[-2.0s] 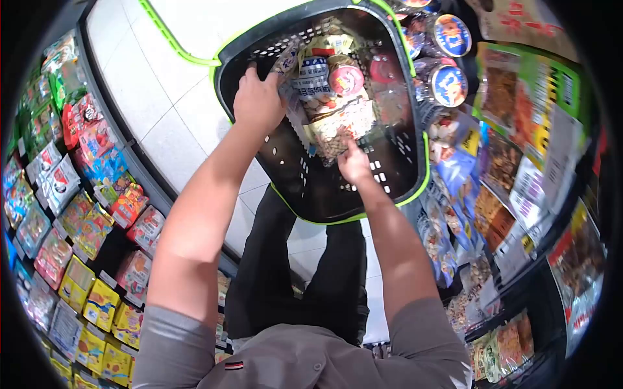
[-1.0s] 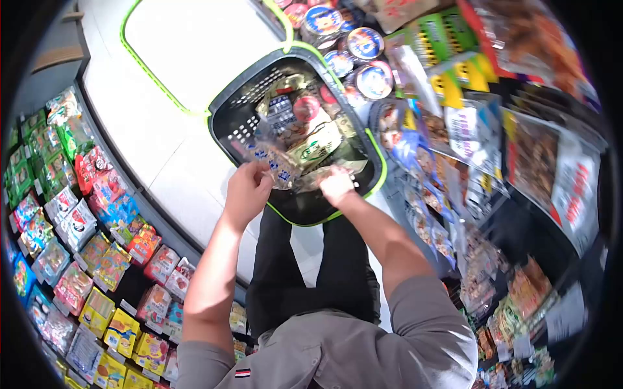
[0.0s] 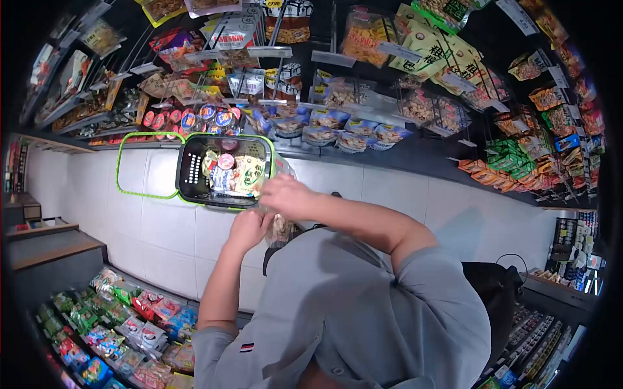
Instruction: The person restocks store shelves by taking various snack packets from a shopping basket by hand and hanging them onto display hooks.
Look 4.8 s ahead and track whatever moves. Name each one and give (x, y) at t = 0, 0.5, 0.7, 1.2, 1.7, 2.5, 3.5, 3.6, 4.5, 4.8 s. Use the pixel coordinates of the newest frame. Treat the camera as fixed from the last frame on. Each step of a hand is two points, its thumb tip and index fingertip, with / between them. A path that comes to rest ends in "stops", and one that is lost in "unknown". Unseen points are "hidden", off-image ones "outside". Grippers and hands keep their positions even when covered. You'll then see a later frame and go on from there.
clear peanut bag with red lettering: (280, 219) (341, 173) (364, 166) (391, 176) (413, 179) (484, 148) (498, 130) stops
clear peanut bag with blue lettering: hidden hidden hidden (358, 182) (360, 195) (356, 197) (466, 152) stops
left hand: (273, 217)/(264, 222) (344, 188)/(338, 195) (380, 183)/(372, 186) (374, 199)/(359, 205) (361, 207)/(355, 205) (350, 197)/(350, 196) (471, 160)/(462, 154) (470, 158)/(462, 154) stops
right hand: (275, 210)/(268, 204) (366, 145)/(355, 151) (387, 136)/(373, 141) (414, 157)/(404, 157) (432, 173)/(426, 171) (501, 143)/(495, 144) (512, 127)/(509, 123) (512, 127)/(509, 123) (513, 128)/(512, 129) (513, 128)/(512, 129)

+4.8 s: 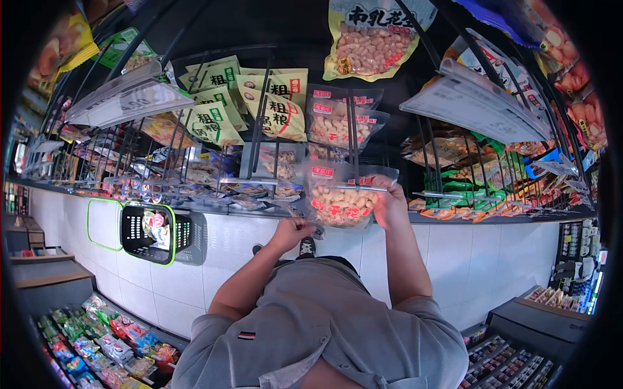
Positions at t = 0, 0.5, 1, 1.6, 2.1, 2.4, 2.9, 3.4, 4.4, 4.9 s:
clear peanut bag with red lettering: (345, 195) (341, 159) (333, 136) stops
clear peanut bag with blue lettering: (308, 224) (301, 221) (256, 232) (199, 251) (187, 257) (187, 258) (185, 267) (191, 270) (328, 242) (330, 210)
left hand: (312, 230)/(311, 228) (304, 229)/(303, 227) (259, 235)/(262, 234) (174, 256)/(176, 246) (171, 277)/(175, 264) (163, 269)/(173, 268) (167, 266)/(166, 254) (173, 263)/(173, 258) (322, 236)/(319, 235) (316, 210)/(315, 208)
right hand: (377, 183)/(371, 185) (372, 146)/(363, 145) (337, 200)/(337, 197) (210, 241)/(208, 238) (202, 241)/(198, 240) (202, 238)/(199, 235) (181, 259)/(183, 259) (201, 267)/(201, 266) (335, 236)/(335, 234) (341, 210)/(340, 206)

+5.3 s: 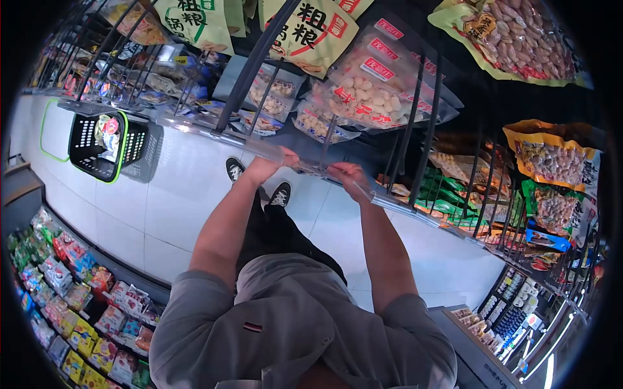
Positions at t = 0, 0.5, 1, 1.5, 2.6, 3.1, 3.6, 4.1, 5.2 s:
clear peanut bag with blue lettering: (313, 168) (319, 164) (323, 159) (317, 128) (325, 124) stops
left hand: (296, 161)/(296, 160) (300, 153)/(301, 152) (302, 151)/(303, 149) (301, 146)/(288, 135) (155, 264)/(157, 264) (142, 267)/(145, 272) (99, 240)/(102, 241) (73, 229)/(75, 231) (89, 226)/(90, 227)
right hand: (329, 171)/(326, 169) (334, 165)/(334, 165) (336, 161)/(335, 163) (341, 138)/(339, 140) (273, 198)/(276, 205) (166, 162)/(173, 160) (157, 135)/(159, 137) (99, 171)/(102, 172) (124, 151)/(126, 148)

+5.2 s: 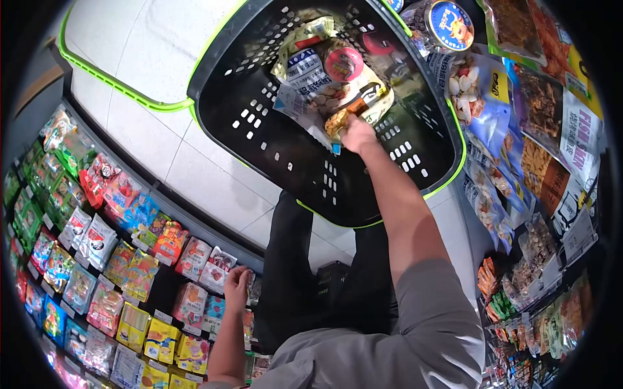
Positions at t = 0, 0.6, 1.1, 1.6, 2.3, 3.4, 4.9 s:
rice cracker packet with green label: (362, 105) (385, 140) (402, 217) (408, 374) outside outside outside
rice cracker packet with red label: (304, 39) (305, 39) (297, 52) (332, 381) outside outside outside
left hand: (246, 272)/(247, 269) (311, 74)/(286, 70) (277, 85)/(275, 89) outside outside outside outside
right hand: (349, 132)/(350, 123) (365, 171)/(366, 170) (378, 247)/(379, 242) outside outside outside outside

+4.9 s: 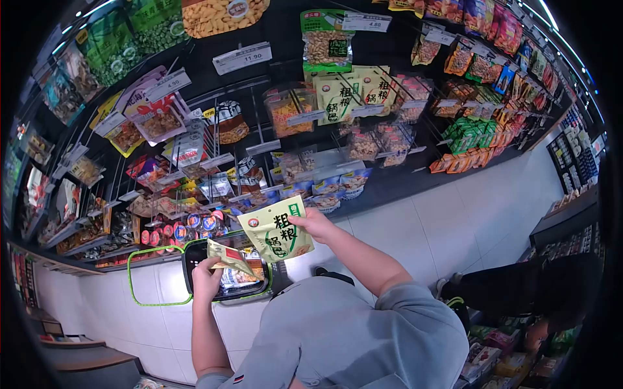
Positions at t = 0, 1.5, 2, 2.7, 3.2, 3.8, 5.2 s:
rice cracker packet with green label: (277, 230) (350, 198) (370, 151) (352, 138) (351, 137) (338, 108) (333, 110)
rice cracker packet with red label: (230, 258) (294, 230) (364, 190) (353, 155) (351, 151) (355, 151) (409, 118)
left hand: (221, 269)/(219, 260) (274, 227)/(275, 222) (350, 159)/(346, 163) (337, 126)/(335, 129) (335, 122)/(333, 125) (328, 122)/(329, 129) (401, 111)/(397, 108)
right hand: (289, 219)/(285, 217) (367, 187)/(363, 185) (388, 131)/(382, 133) (372, 114)/(367, 115) (369, 113)/(364, 115) (358, 99)/(356, 97) (414, 111)/(411, 114)

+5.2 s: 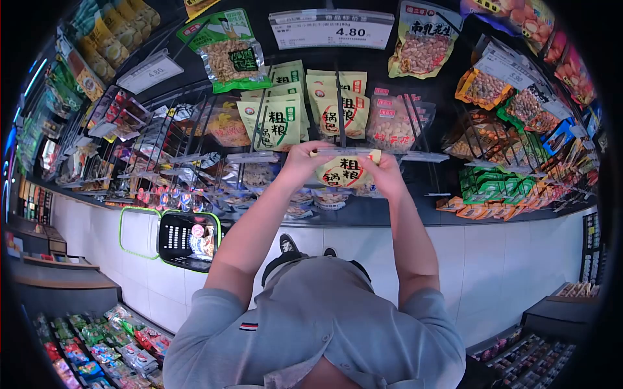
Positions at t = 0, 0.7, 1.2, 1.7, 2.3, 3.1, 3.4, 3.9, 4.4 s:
rice cracker packet with red label: (345, 168) (341, 163) (341, 159) (341, 155) (335, 114) (335, 118) (335, 118) (335, 118) hidden
left hand: (331, 156)/(331, 148) (341, 153)/(339, 148) (343, 151)/(338, 147) (341, 152)/(340, 140) (306, 205)/(305, 195) (236, 319)/(236, 320) (212, 323)/(213, 324) (189, 305)/(191, 306) (174, 302)/(176, 303)
right hand: (361, 158)/(356, 160) (358, 147)/(355, 148) (363, 146)/(360, 145) (358, 142)/(357, 143) (357, 105)/(353, 106) (360, 132)/(356, 131) (361, 177)/(359, 179) (244, 240)/(246, 240) (201, 244)/(203, 245)

